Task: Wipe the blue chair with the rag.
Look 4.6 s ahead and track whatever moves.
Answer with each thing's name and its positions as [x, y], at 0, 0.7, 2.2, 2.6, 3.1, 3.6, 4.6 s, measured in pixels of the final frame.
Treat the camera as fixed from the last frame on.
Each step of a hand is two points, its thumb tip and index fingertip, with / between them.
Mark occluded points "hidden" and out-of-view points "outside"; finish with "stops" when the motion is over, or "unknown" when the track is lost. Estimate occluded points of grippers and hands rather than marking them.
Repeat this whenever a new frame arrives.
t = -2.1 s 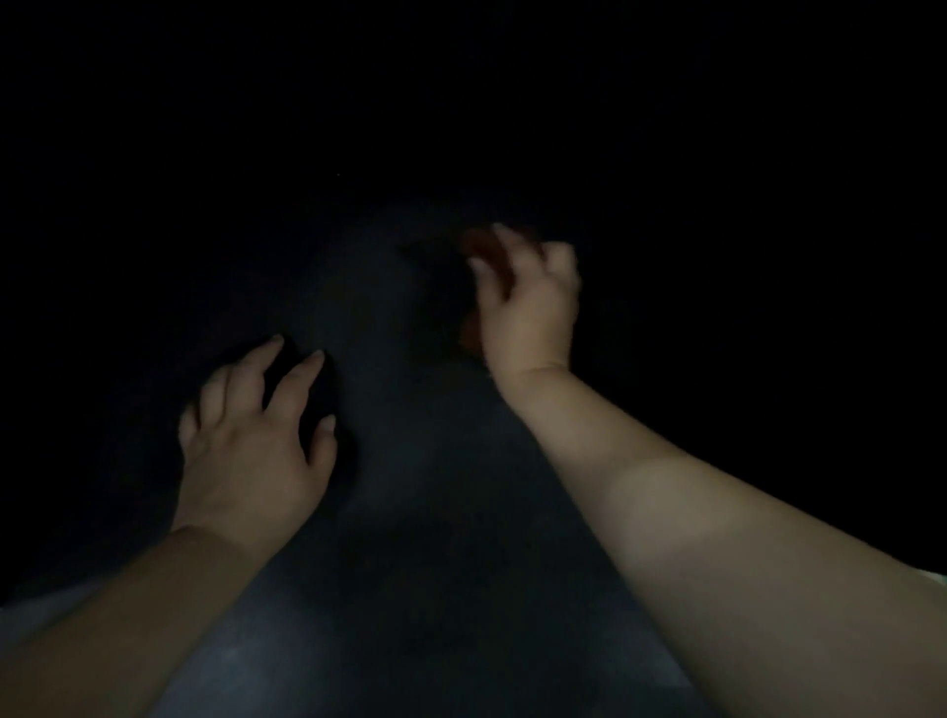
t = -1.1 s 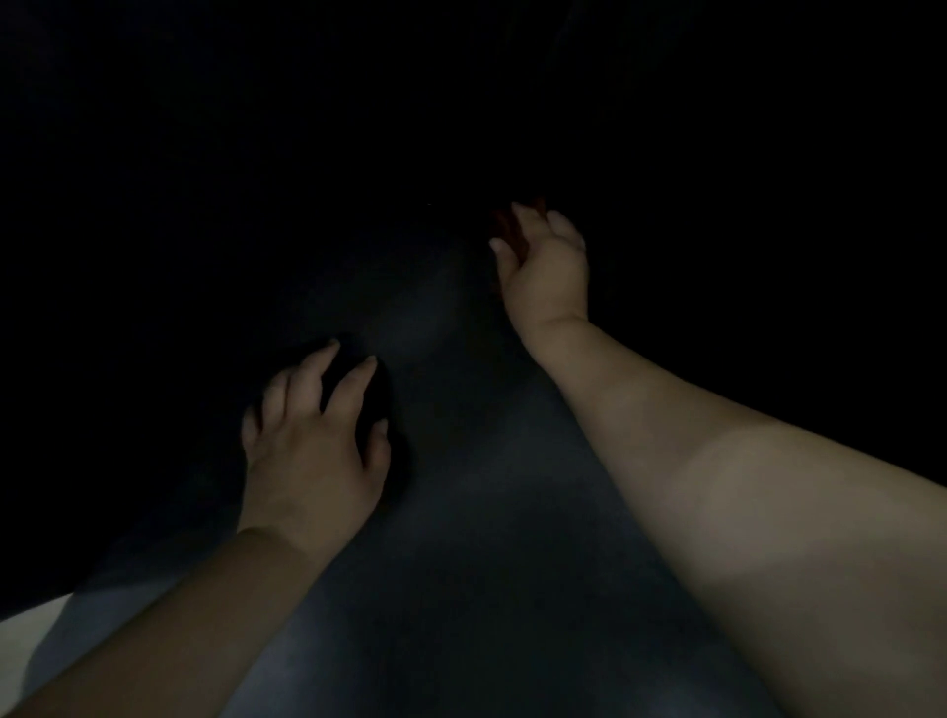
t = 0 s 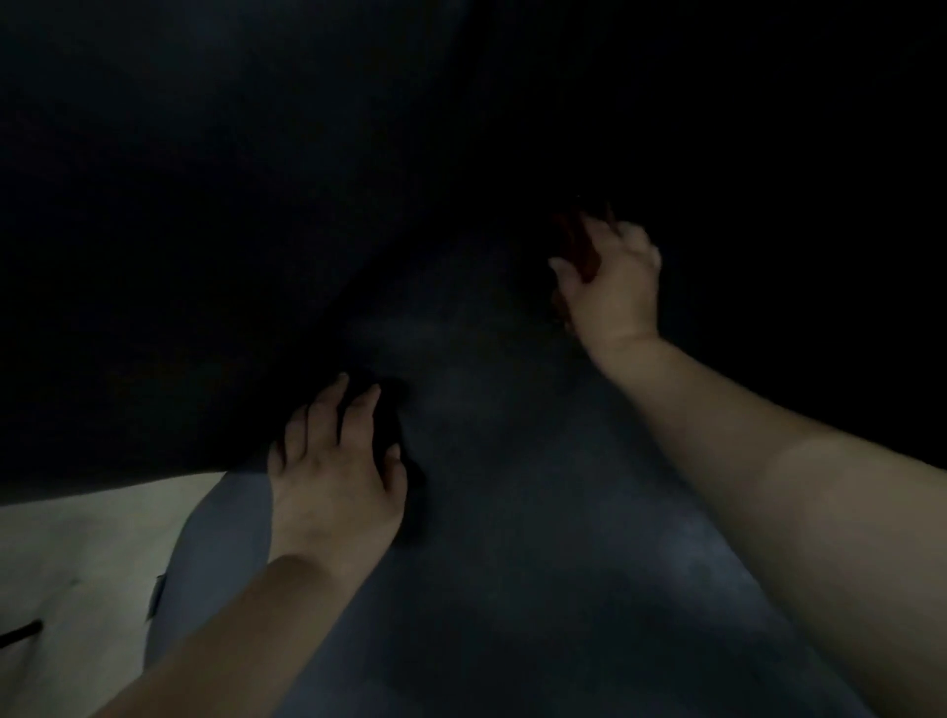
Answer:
brown folded rag: [577, 252] [470, 513] outside outside outside outside outside
left hand: [389, 459]/[364, 394] [328, 571]/[307, 474] outside outside outside outside outside
right hand: [559, 256]/[588, 213] [485, 550]/[482, 478] outside/[7, 21] outside outside outside outside

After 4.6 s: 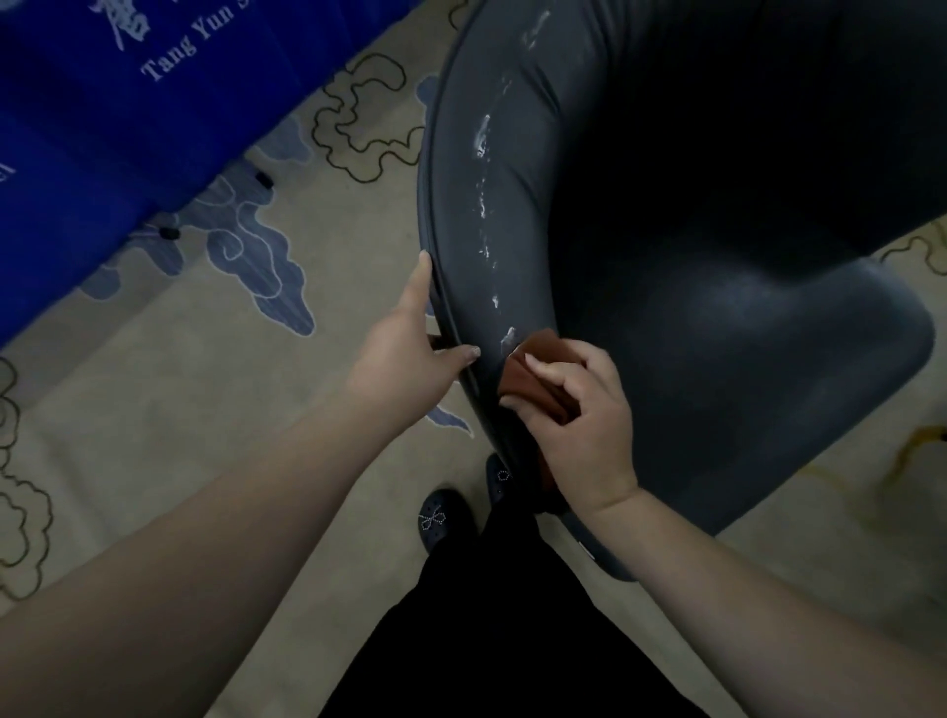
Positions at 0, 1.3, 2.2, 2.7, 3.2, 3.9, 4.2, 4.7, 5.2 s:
brown folded rag: [534, 378] [502, 284] [487, 204] [487, 209] [486, 176] [493, 130] [506, 81] [514, 86] [537, 35]
left hand: [470, 348]/[420, 246] [458, 325]/[420, 221] [449, 263]/[422, 145] [443, 231]/[427, 108] [447, 199]/[437, 68] [445, 142]/[462, 19] [452, 123]/outside [470, 75]/outside [484, 30]/outside
right hand: [505, 397]/[523, 361] [485, 304]/[497, 283] [475, 223]/[485, 199] [477, 227]/[483, 199] [473, 196]/[481, 173] [479, 148]/[489, 127] [492, 103]/[501, 79] [498, 95]/[508, 81] [520, 44]/[536, 26]

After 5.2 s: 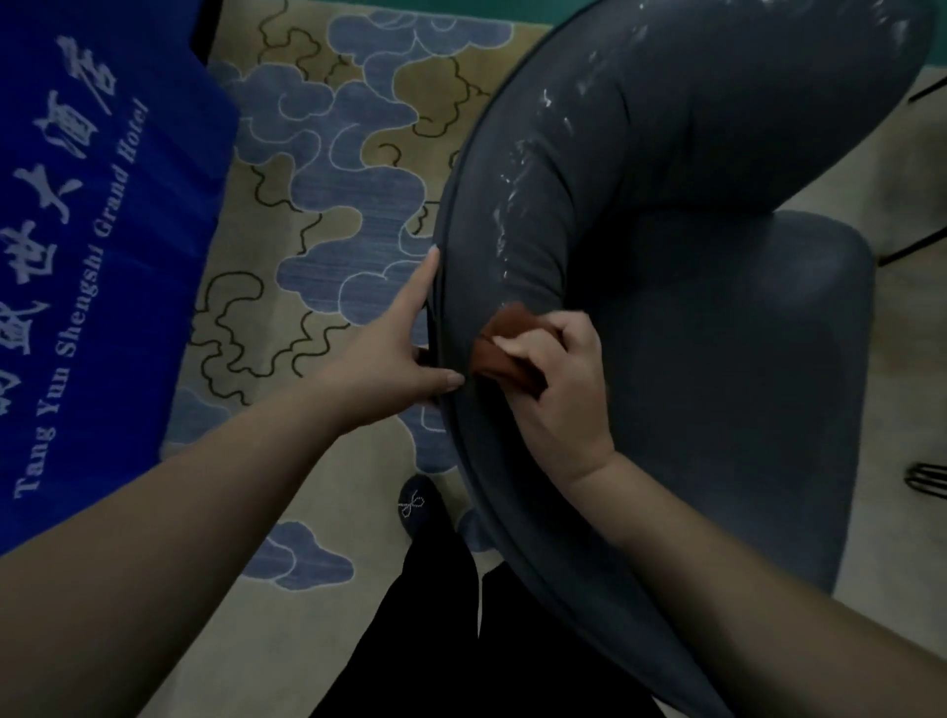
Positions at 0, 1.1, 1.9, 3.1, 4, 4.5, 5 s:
brown folded rag: [507, 349] [519, 284] [512, 225] [542, 188] [571, 143] [559, 93] [566, 77]
left hand: [459, 382]/[441, 244] [467, 293]/[446, 167] [478, 242]/[473, 119] [486, 183]/[515, 56] [483, 190]/[517, 57] [488, 181]/[524, 46] [505, 154]/[539, 33]
right hand: [494, 364]/[503, 344] [505, 298]/[517, 281] [490, 238]/[508, 217] [516, 188]/[533, 183] [551, 148]/[569, 130] [547, 114]/[559, 86] [553, 100]/[562, 71]

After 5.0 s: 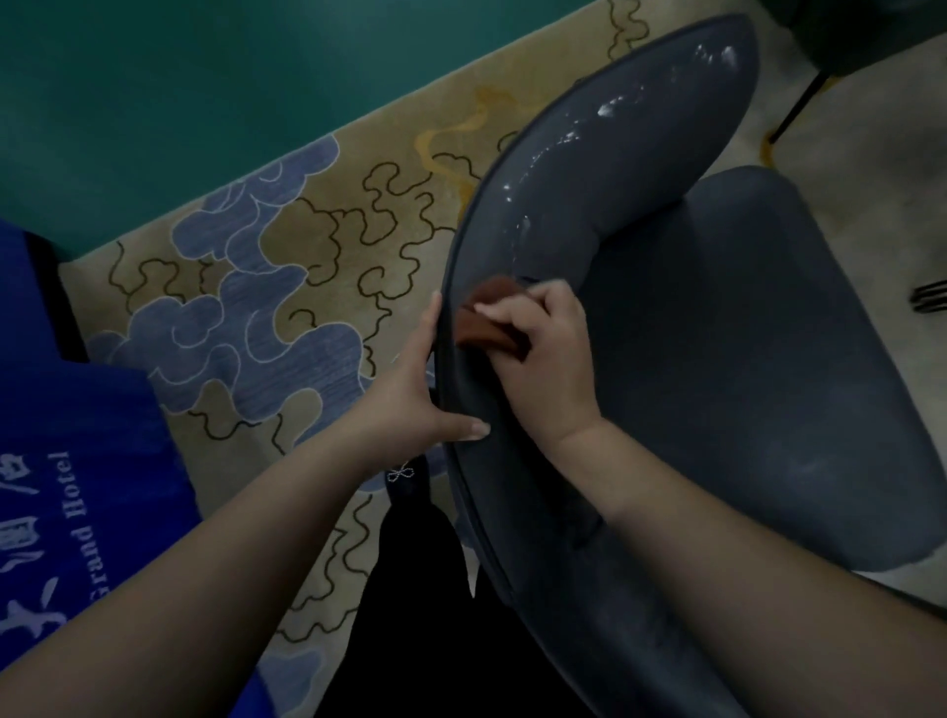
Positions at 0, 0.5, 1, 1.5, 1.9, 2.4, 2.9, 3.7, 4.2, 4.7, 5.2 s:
brown folded rag: [488, 317] [497, 319] [514, 285] [523, 225] [525, 195] [506, 197] [518, 184] [561, 140] [617, 97] [662, 65] [668, 65]
left hand: [485, 429]/[437, 290] [471, 368]/[449, 225] [469, 343]/[460, 207] [474, 335]/[464, 195] [479, 317]/[474, 176] [484, 278]/[488, 152] [493, 240]/[516, 129] [521, 193]/[559, 100] [564, 150]/[595, 69] [588, 135]/[627, 54] [606, 125]/[639, 48]
right hand: [489, 340]/[483, 316] [487, 335]/[490, 305] [496, 296]/[511, 275] [495, 219]/[524, 245] [500, 199]/[525, 203] [486, 208]/[505, 195] [493, 193]/[515, 181] [537, 140]/[558, 133] [595, 99]/[614, 94] [641, 65]/[658, 59] [650, 66]/[667, 61]

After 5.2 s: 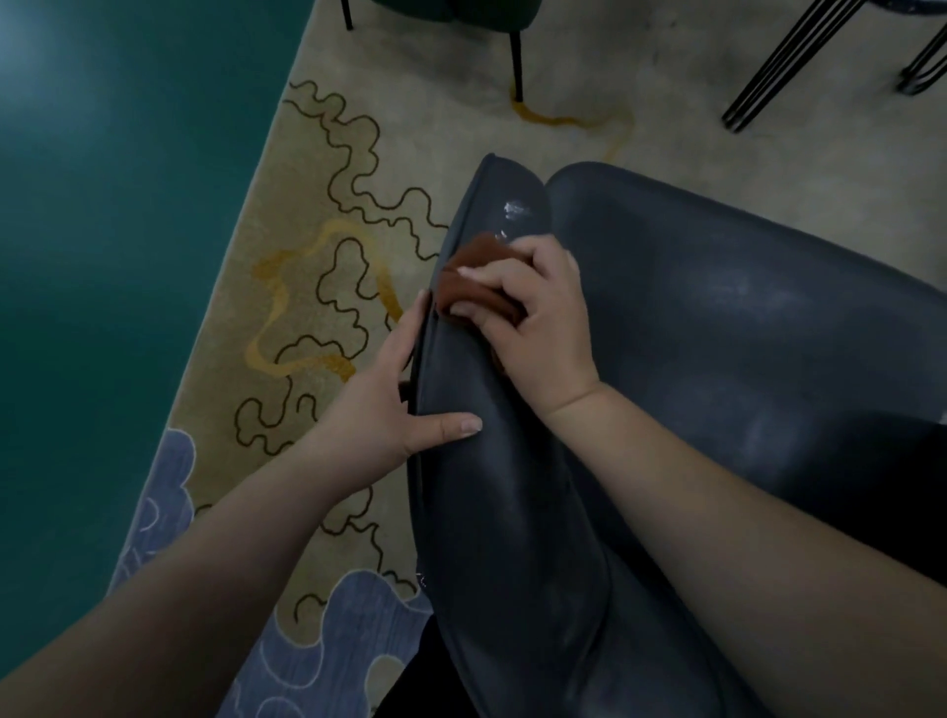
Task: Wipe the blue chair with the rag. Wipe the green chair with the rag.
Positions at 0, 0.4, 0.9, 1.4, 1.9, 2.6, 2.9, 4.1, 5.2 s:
brown folded rag: [475, 281] [553, 225] [510, 221] [528, 209] [515, 228] [504, 330] [529, 215] [265, 220] outside
left hand: [488, 417]/[430, 287] [504, 333]/[430, 247] [496, 329]/[430, 246] [498, 330]/[428, 251] [493, 327]/[429, 250] [436, 309]/[432, 253] [431, 306]/[427, 254] [92, 238]/[124, 173] outside
right hand: [460, 299]/[469, 277] [547, 197]/[551, 188] [498, 210]/[492, 180] [511, 195]/[520, 161] [505, 225]/[510, 185] [477, 342]/[486, 290] [517, 202]/[521, 168] [233, 157]/[279, 149] outside

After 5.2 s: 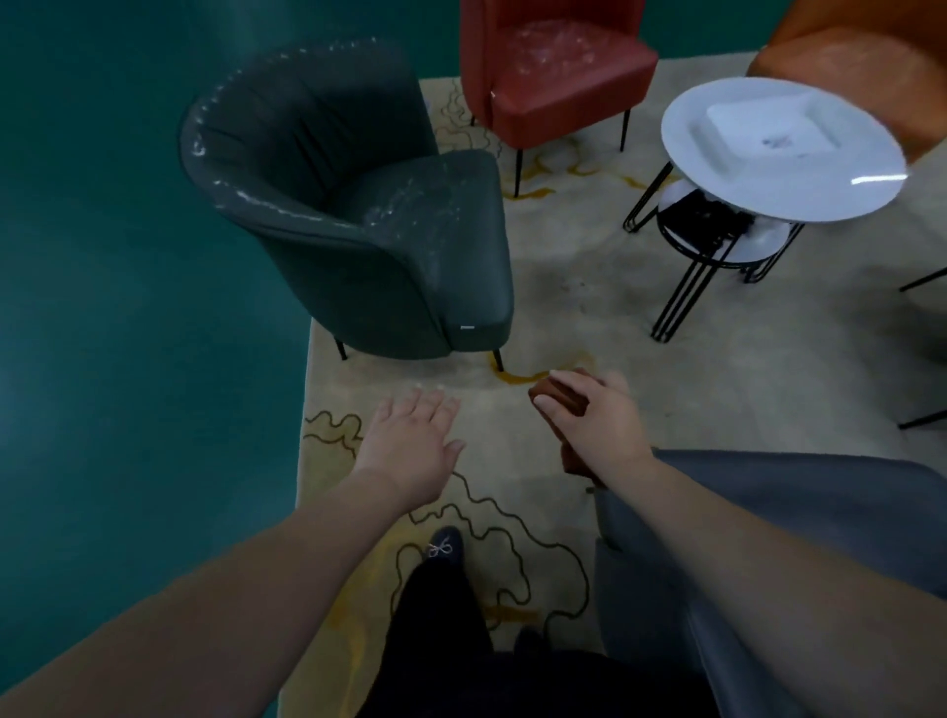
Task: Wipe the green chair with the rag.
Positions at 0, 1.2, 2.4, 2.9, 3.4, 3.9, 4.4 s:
brown folded rag: [561, 407] [561, 165] [454, 118] [454, 188] [455, 257] [442, 274] [412, 278]
left hand: [463, 429]/[455, 384] [479, 197]/[470, 181] [450, 192]/[424, 200] [466, 252]/[440, 263] [464, 292]/[445, 303] stops
right hand: [541, 394]/[552, 371] [551, 149]/[554, 142] [444, 118]/[432, 119] [448, 190]/[434, 193] [466, 262]/[446, 264] [450, 276]/[437, 281] [420, 284]/[405, 287]

